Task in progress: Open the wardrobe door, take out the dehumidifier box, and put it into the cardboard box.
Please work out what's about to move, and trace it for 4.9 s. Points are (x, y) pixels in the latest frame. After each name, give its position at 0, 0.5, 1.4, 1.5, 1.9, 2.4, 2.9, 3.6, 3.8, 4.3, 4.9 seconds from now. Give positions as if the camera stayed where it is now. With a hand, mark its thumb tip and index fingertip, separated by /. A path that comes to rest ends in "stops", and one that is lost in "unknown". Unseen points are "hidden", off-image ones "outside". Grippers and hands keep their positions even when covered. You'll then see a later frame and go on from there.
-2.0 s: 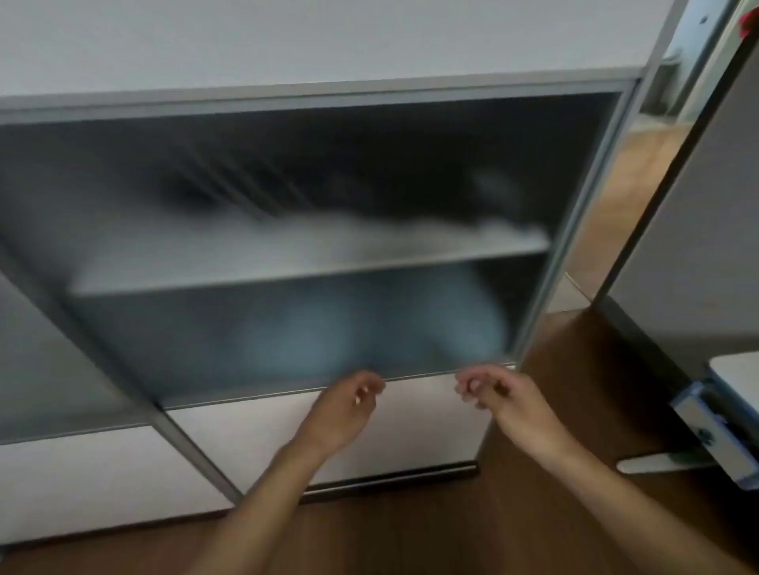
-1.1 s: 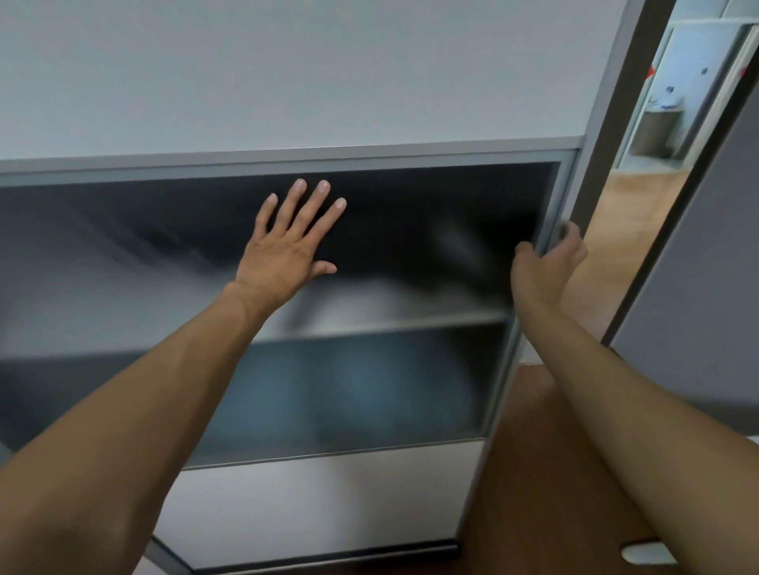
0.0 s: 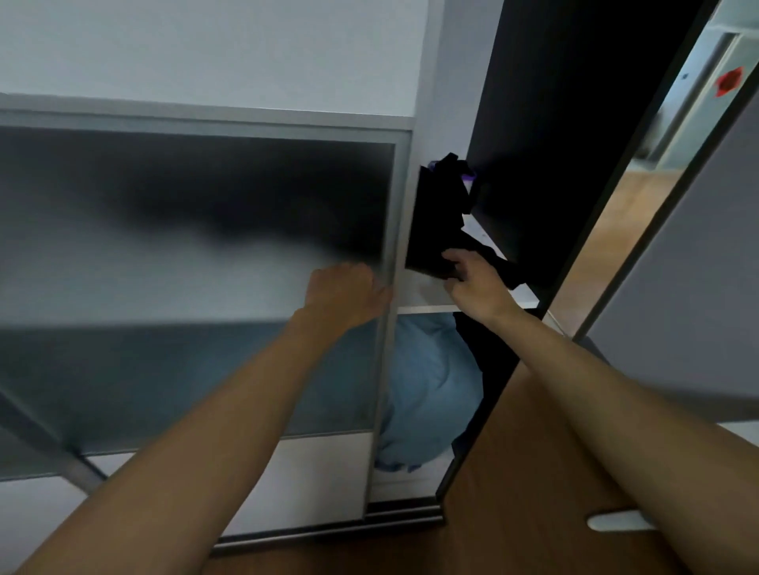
sliding wardrobe door with frosted glass: (178, 261) (122, 262) hidden hidden hidden hidden hidden hidden (211, 265) stops
dehumidifier box with purple lid: (465, 179) (465, 179) (465, 179) (465, 179) (465, 179) (448, 174) (450, 160) (435, 146) (426, 167) (351, 340) outside
pile of black clothes: (441, 225) (441, 225) (441, 225) (429, 197) (408, 223) (405, 233) (405, 233) (405, 233) (405, 233) (405, 233) hidden
left hand: (388, 285)/(363, 291) (337, 277)/(314, 295) (434, 187)/(436, 193) (442, 176)/(445, 173) (438, 205)/(436, 210) (430, 162)/(429, 172) (435, 139)/(440, 150) (420, 117)/(430, 128) (406, 143)/(415, 152) (317, 353)/(311, 338) unknown
right hand: (449, 282)/(445, 253) (468, 295)/(469, 291) (456, 247)/(451, 224) (458, 251)/(444, 236) (472, 200)/(464, 202) (460, 170)/(461, 181) (468, 162)/(461, 163) (460, 128)/(450, 133) (458, 146)/(447, 154) (376, 305)/(371, 314) outside

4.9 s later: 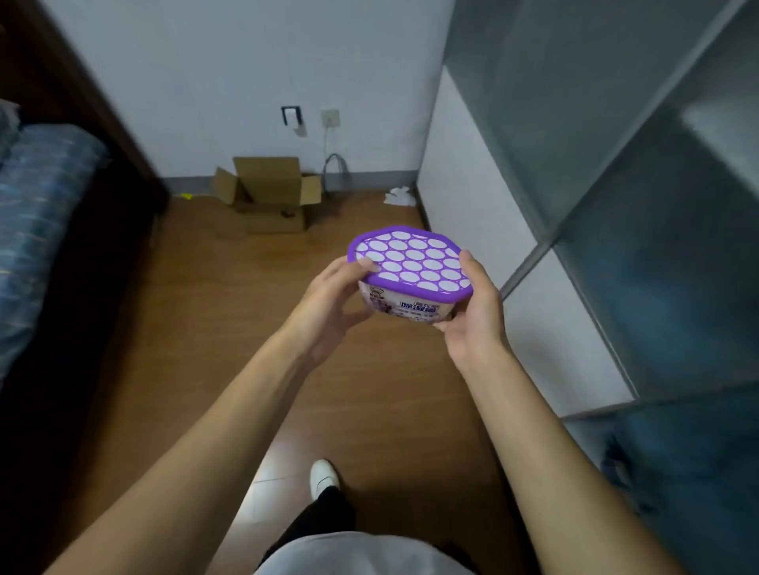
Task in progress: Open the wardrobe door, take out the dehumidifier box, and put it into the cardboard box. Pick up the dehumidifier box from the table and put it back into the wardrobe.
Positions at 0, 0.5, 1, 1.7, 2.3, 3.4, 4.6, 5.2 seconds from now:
dehumidifier box with purple lid: (410, 275) (277, 191) (257, 108) (244, 93) (262, 170) (278, 205) (278, 205) hidden
left hand: (374, 265)/(379, 262) (247, 192)/(253, 199) (237, 106)/(242, 122) (219, 87)/(231, 99) (248, 168)/(254, 167) (257, 165)/(257, 168) (227, 238)/(222, 231) (213, 325)/(200, 323)
right hand: (454, 255)/(441, 260) (301, 173)/(303, 194) (279, 96)/(282, 114) (264, 90)/(263, 101) (276, 167)/(277, 172) (277, 159)/(274, 159) (183, 173)/(182, 174) (146, 263)/(152, 259)

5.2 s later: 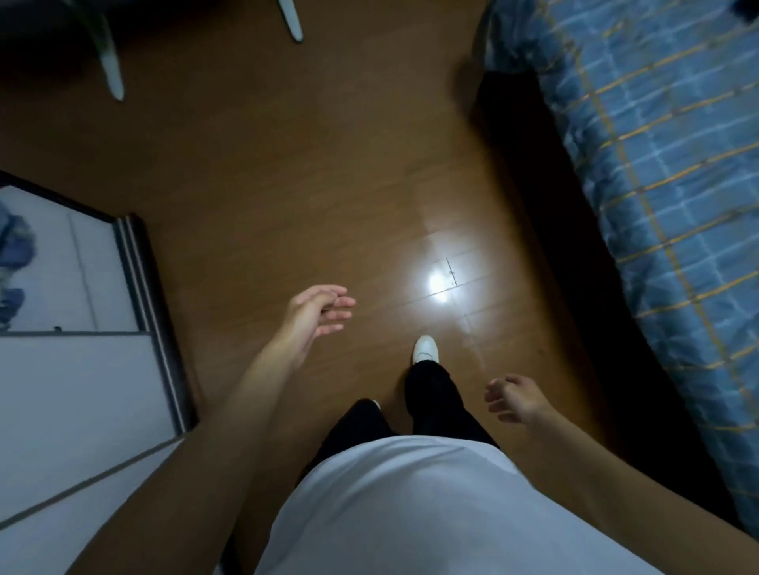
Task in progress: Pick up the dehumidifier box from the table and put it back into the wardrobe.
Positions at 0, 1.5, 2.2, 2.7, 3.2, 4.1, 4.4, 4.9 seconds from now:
left hand: (331, 298)/(346, 296) (180, 10)/(192, 15) outside outside outside outside outside outside
right hand: (495, 385)/(489, 391) outside outside outside outside outside outside outside

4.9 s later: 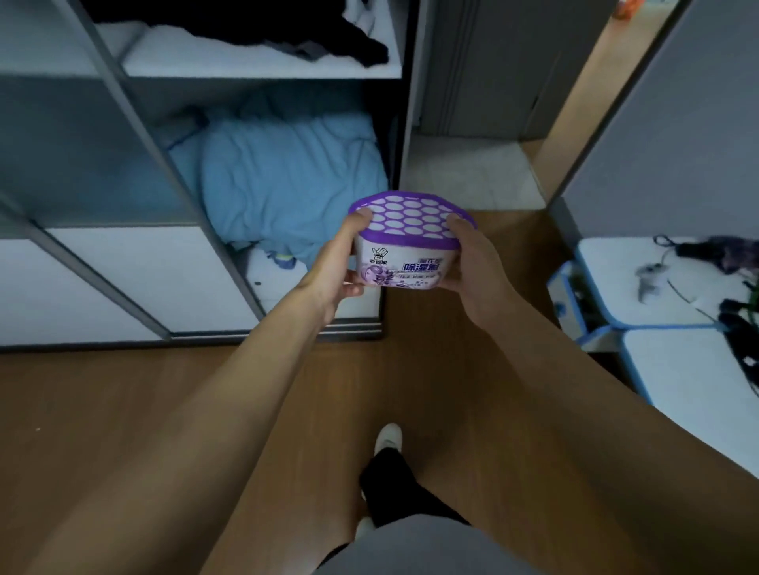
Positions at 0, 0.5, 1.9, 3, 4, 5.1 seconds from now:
dehumidifier box with purple lid: (408, 241) (344, 81) outside outside outside outside
left hand: (371, 214)/(390, 240) (303, 33)/(326, 82) outside outside outside outside
right hand: (444, 221)/(440, 222) (378, 51)/(375, 43) outside outside outside outside

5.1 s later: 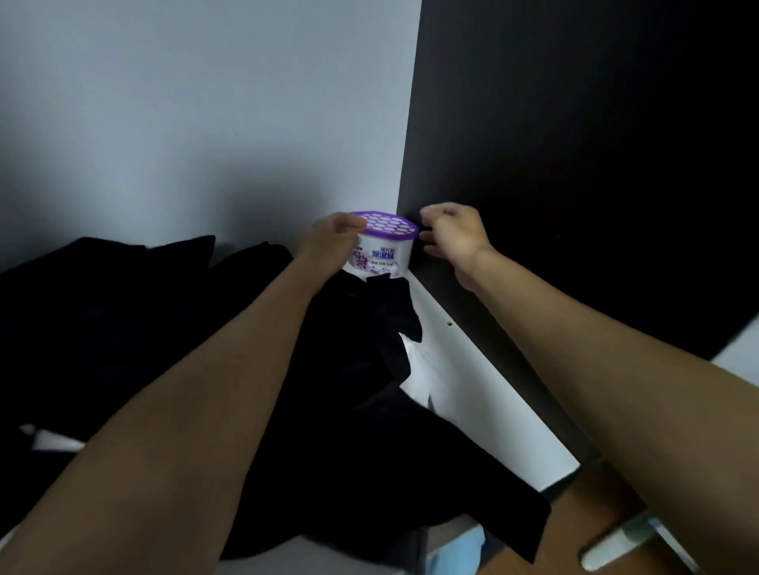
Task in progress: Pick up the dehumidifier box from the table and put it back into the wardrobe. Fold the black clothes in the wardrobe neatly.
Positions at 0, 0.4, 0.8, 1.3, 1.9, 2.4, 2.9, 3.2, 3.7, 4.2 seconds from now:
black trousers: (53, 326) (53, 326) (53, 326) (53, 326) outside outside outside outside outside outside
left hand: (353, 241)/(365, 228) (321, 301)/(355, 286) outside outside outside outside outside unknown
right hand: (425, 216)/(416, 217) (441, 246)/(426, 249) (304, 429)/(280, 454) (150, 570)/(141, 480) outside outside outside unknown

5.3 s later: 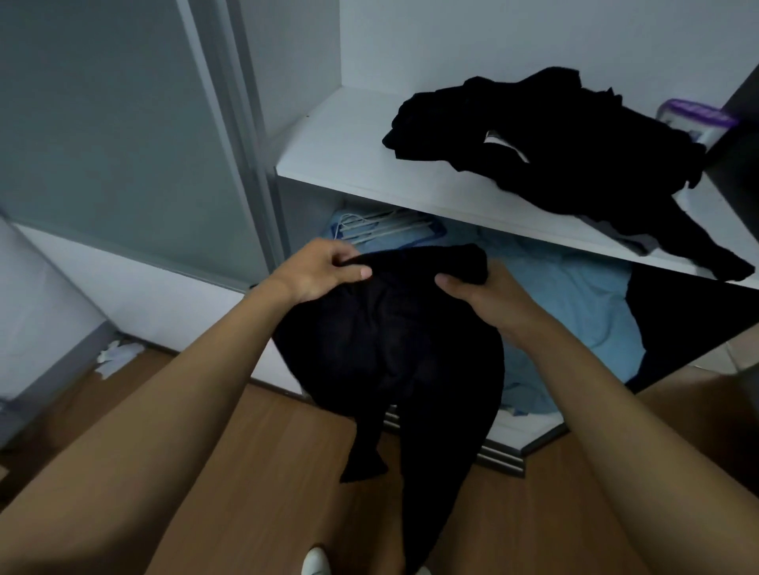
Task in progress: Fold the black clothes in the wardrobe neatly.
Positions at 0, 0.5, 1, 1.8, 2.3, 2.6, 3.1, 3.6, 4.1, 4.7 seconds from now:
black trousers: (403, 350) (390, 380) (417, 409) (417, 353) (403, 309) (429, 311) (448, 340) (451, 392) (449, 393) (436, 422)
left hand: (369, 274)/(364, 276) (344, 276)/(353, 329) (373, 349)/(382, 348) (379, 271)/(408, 263) (379, 258)/(371, 251) (396, 239)/(396, 241) (411, 311)/(409, 313) (432, 285)/(437, 298) (409, 344)/(408, 340) (404, 362)/(403, 362)
right hand: (433, 274)/(435, 275) (389, 336)/(397, 351) (423, 354)/(436, 367) (468, 276)/(453, 274) (461, 266)/(454, 250) (494, 261)/(535, 214) (494, 298)/(489, 298) (516, 334)/(491, 330) (523, 332)/(495, 342) (487, 364)/(475, 367)

